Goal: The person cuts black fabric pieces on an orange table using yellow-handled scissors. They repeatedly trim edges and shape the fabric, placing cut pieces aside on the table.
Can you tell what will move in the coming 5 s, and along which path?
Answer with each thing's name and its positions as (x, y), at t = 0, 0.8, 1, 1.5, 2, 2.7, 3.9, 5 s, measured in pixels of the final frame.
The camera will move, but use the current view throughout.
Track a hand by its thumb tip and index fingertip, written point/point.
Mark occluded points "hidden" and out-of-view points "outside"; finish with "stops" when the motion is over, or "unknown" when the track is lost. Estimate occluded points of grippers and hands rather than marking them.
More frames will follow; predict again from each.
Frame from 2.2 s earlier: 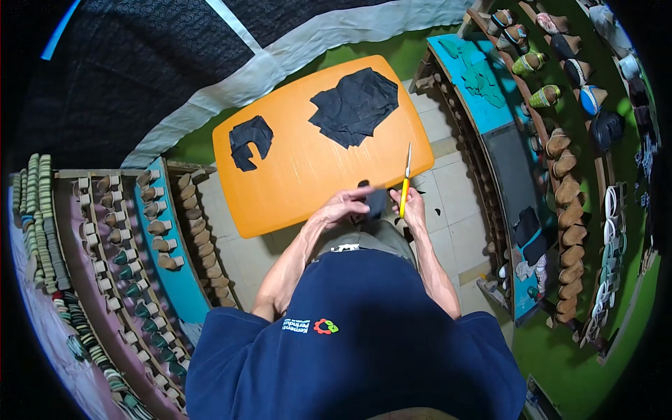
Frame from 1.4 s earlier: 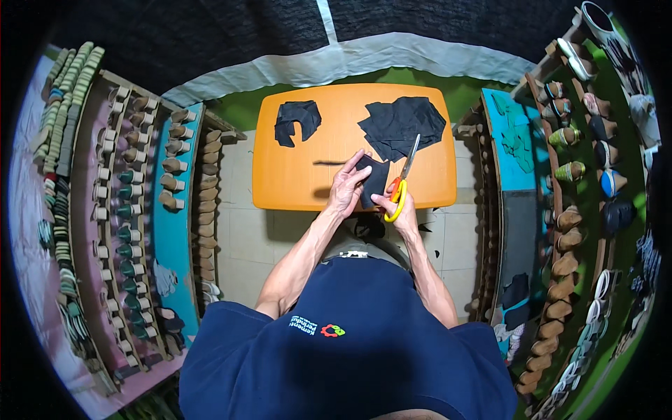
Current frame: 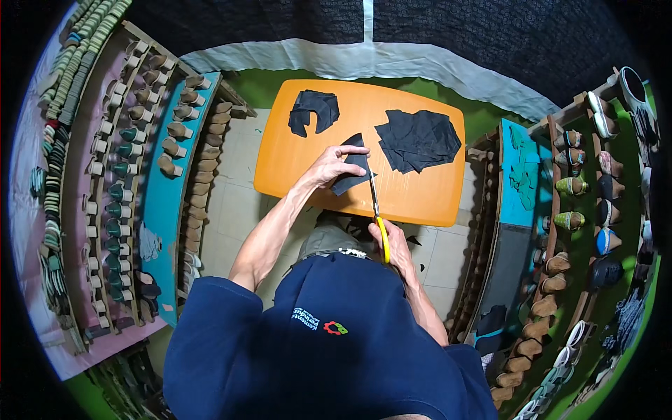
yellow-handled scissors: (377, 212) (377, 209) (378, 210) (381, 208) (382, 206) (383, 202) (385, 198) (392, 194)
small black fabric piece: (352, 165) (355, 165) (354, 164) (359, 167) (360, 168) (361, 169) (365, 174) (373, 186)
left hand: (362, 173)/(368, 153) (364, 172)/(371, 152) (365, 172)/(371, 153) (370, 176)/(375, 153) (369, 170)/(372, 149) (371, 178)/(371, 149) (377, 179)/(375, 154) (371, 185)/(372, 175)
right hand: (368, 226)/(375, 233) (366, 222)/(376, 231) (366, 223)/(374, 231) (368, 220)/(378, 230) (371, 218)/(378, 231) (371, 211)/(374, 220) (373, 205)/(376, 218) (367, 204)/(378, 206)

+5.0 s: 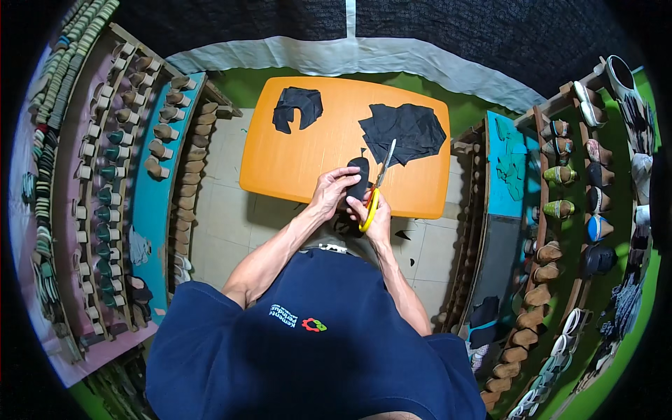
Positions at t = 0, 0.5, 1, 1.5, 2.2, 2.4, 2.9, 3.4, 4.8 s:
yellow-handled scissors: (377, 187) (360, 207) (360, 208) (362, 208) (362, 203) stops
small black fabric piece: (358, 180) (333, 167) (337, 176) (340, 176) (343, 182) (343, 182) (340, 178) (331, 177) (344, 146)
left hand: (356, 179)/(357, 168) (338, 168)/(345, 150) (342, 178)/(353, 158) (345, 178)/(355, 158) (345, 180)/(348, 167) (346, 180)/(348, 166) (342, 178)/(347, 163) (335, 179)/(342, 162) (349, 166)/(351, 142)
right hand: (352, 197)/(363, 199) (354, 215)/(355, 227) (354, 214)/(355, 228) (356, 214)/(357, 229) (358, 206)/(354, 223) (358, 206)/(357, 224) (356, 207)/(359, 224) (358, 208)/(367, 226) (352, 209)/(358, 222)

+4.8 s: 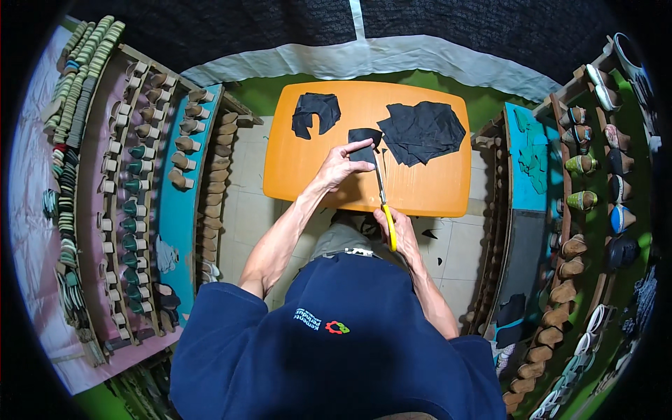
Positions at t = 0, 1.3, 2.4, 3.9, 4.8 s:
small black fabric piece: (363, 149) (364, 153) (364, 162) (363, 174) (367, 175)
left hand: (369, 168)/(370, 144) (369, 172)/(373, 146) (356, 172)/(369, 153) (355, 179)/(367, 163) (359, 178)/(368, 164)

